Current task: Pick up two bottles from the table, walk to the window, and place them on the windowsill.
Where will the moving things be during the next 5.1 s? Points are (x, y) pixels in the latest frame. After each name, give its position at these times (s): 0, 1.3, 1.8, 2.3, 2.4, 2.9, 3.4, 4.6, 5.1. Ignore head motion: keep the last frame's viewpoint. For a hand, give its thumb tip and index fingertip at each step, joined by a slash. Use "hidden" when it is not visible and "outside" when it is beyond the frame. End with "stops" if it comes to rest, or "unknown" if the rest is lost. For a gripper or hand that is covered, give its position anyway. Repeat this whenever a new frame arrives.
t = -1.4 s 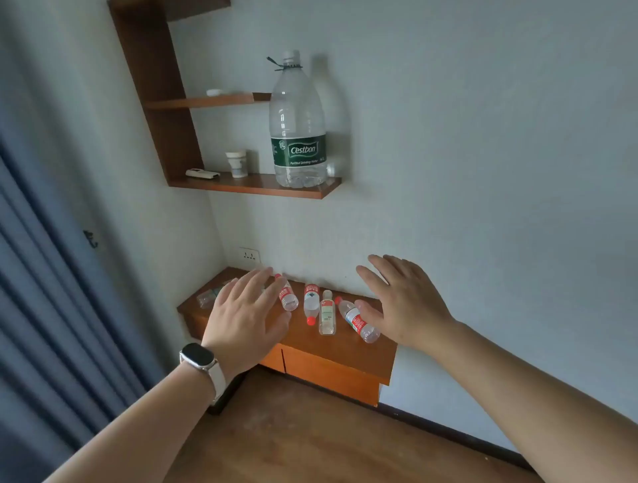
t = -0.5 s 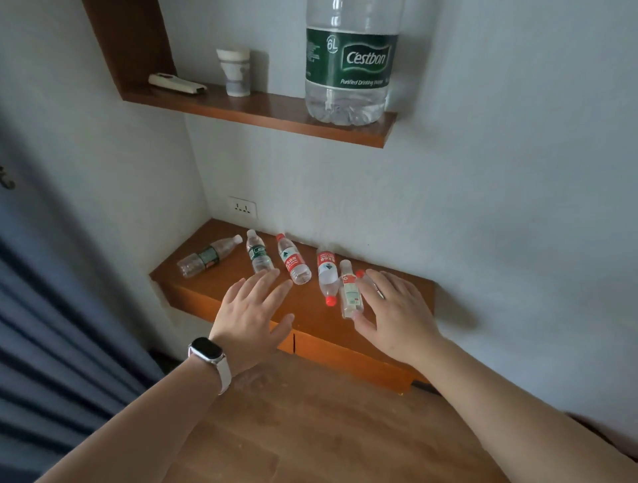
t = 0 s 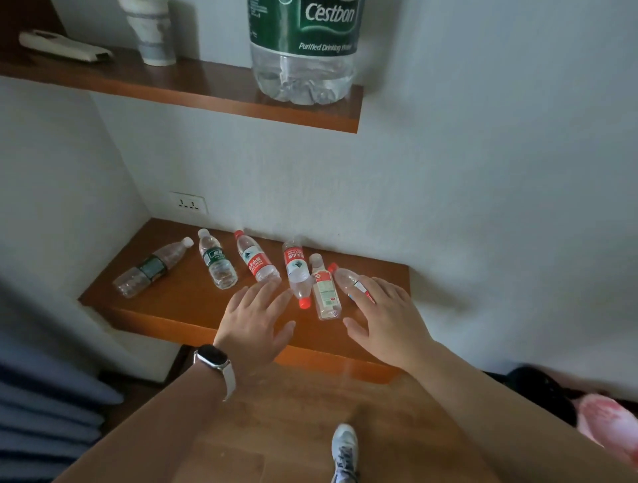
red-capped water bottle: (357, 287) (356, 297) (356, 304) (362, 286) (360, 284) (331, 273) (233, 298) outside outside
square white-capped bottle: (325, 290) (326, 280) (327, 285) (327, 268) (325, 266) (292, 267) (165, 324) outside hidden
left hand: (294, 322)/(287, 294) (341, 282)/(326, 272) (345, 280)/(324, 282) (344, 266)/(327, 260) (344, 264)/(324, 258) (314, 268)/(292, 261) (190, 324)/(157, 322) outside unknown
right hand: (346, 319)/(348, 286) (364, 291)/(369, 276) (358, 300)/(363, 295) (363, 281)/(368, 275) (362, 280)/(367, 273) (336, 275)/(339, 262) (226, 312)/(232, 291) outside outside

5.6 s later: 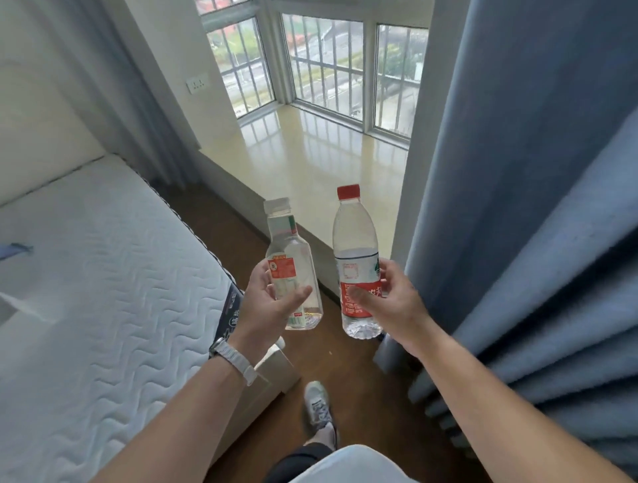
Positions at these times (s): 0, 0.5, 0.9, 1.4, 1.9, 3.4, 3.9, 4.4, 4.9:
red-capped water bottle: (357, 265) (294, 186) (241, 164) (205, 149) (237, 109) (183, 73) (184, 76) (200, 80) (216, 90)
square white-capped bottle: (292, 269) (236, 201) (191, 182) (157, 168) (197, 112) (140, 72) (147, 73) (170, 71) (196, 87)
left hand: (308, 290)/(289, 265) (261, 221)/(245, 208) (217, 199)/(204, 189) (185, 187)/(170, 180) (216, 138)/(202, 132) (160, 92)/(148, 83) (164, 95)/(155, 88) (184, 98)/(174, 87) (208, 111)/(200, 106)
right hand: (347, 289)/(361, 259) (292, 210)/(308, 192) (248, 189)/(256, 171) (209, 167)/(216, 156) (239, 122)/(243, 117) (187, 86)/(189, 80) (189, 89)/(190, 83) (202, 92)/(206, 89) (217, 101)/(223, 99)

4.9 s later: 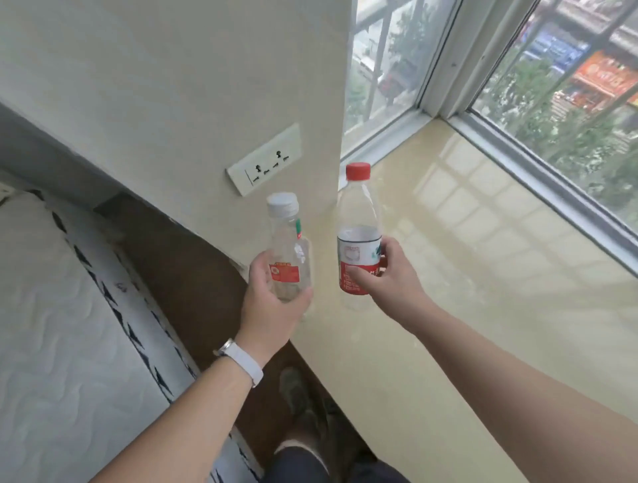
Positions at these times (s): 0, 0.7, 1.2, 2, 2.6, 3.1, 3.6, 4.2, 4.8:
red-capped water bottle: (359, 242) (353, 212) (346, 198) (335, 199) (334, 203) (334, 203) (334, 203) (334, 203) hidden
square white-capped bottle: (289, 257) (319, 222) (318, 214) (311, 217) (310, 220) (310, 220) (310, 220) (310, 220) hidden
left hand: (310, 293)/(278, 255) (329, 250)/(307, 227) (324, 236)/(302, 213) (317, 238)/(293, 225) (311, 258)/(296, 239) (298, 275)/(290, 240) (291, 331)/(298, 282) outside/(514, 452) unknown
right hand: (348, 267)/(364, 245) (344, 232)/(359, 218) (335, 216)/(350, 199) (329, 221)/(341, 202) (347, 229)/(356, 207) (371, 263)/(377, 232) (398, 346)/(416, 289) outside unknown

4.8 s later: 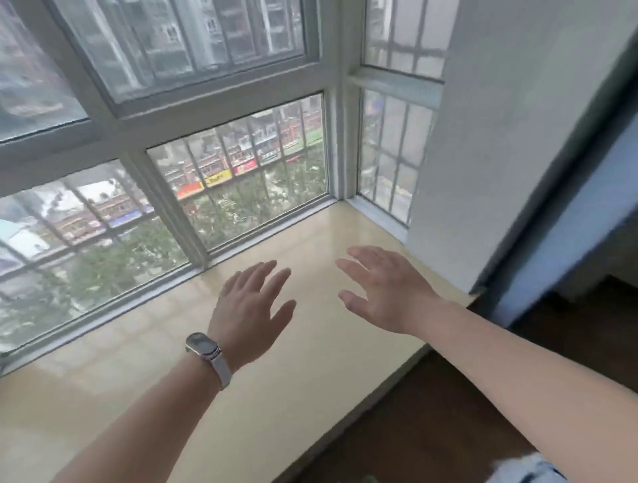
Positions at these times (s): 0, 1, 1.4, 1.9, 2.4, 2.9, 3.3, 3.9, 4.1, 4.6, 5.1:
left hand: (291, 301)/(284, 276) (574, 243)/(572, 230) outside outside outside outside outside outside outside outside outside
right hand: (344, 291)/(341, 264) (629, 273)/(637, 266) outside outside outside outside outside outside outside outside outside

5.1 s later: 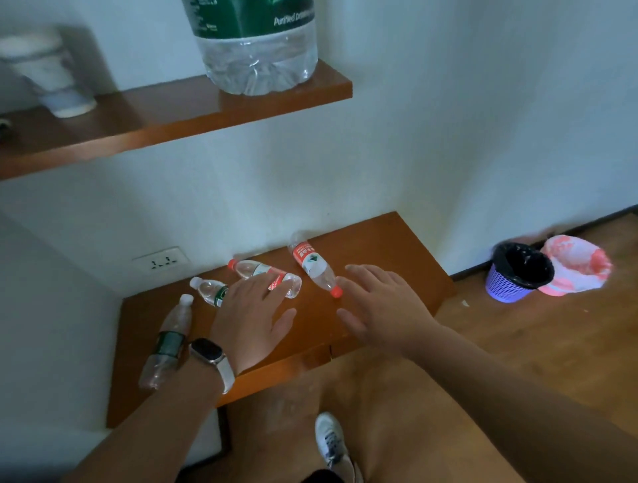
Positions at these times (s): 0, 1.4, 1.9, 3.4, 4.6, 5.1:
red-capped water bottle: (266, 277) (266, 274) (267, 281) (232, 248) (169, 351) outside
red-capped water bottle: (314, 265) (313, 265) (311, 273) (283, 239) (242, 278) outside
left hand: (289, 313)/(284, 285) (278, 261)/(249, 270) (275, 266)/(254, 283) (247, 250)/(219, 240) (209, 333)/(150, 346) outside
right hand: (336, 312)/(335, 281) (304, 263)/(313, 248) (299, 271)/(313, 261) (276, 244)/(277, 229) (245, 282)/(228, 268) outside

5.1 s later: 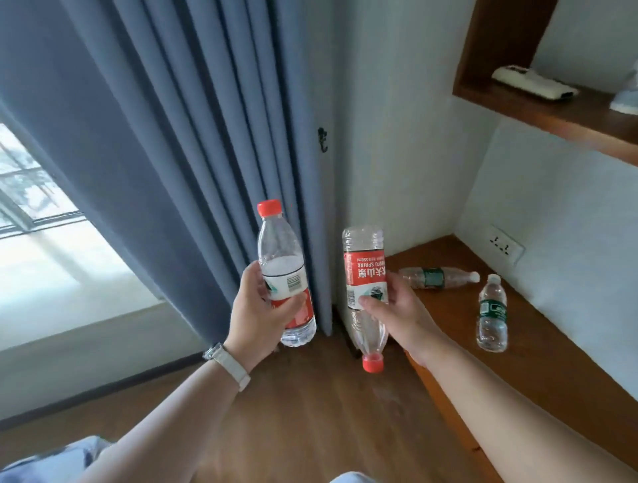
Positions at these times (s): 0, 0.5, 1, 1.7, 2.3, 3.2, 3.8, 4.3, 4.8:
red-capped water bottle: (285, 277) (74, 323) (0, 320) outside outside outside outside outside outside
red-capped water bottle: (367, 294) (166, 304) (109, 284) (65, 230) outside outside outside outside outside
left hand: (302, 298)/(276, 267) (98, 337)/(58, 314) (32, 326)/outside (7, 258)/outside outside outside outside outside outside
right hand: (357, 299)/(365, 279) (158, 314)/(163, 293) (100, 294)/(106, 275) (54, 234)/(58, 223) outside outside outside outside outside

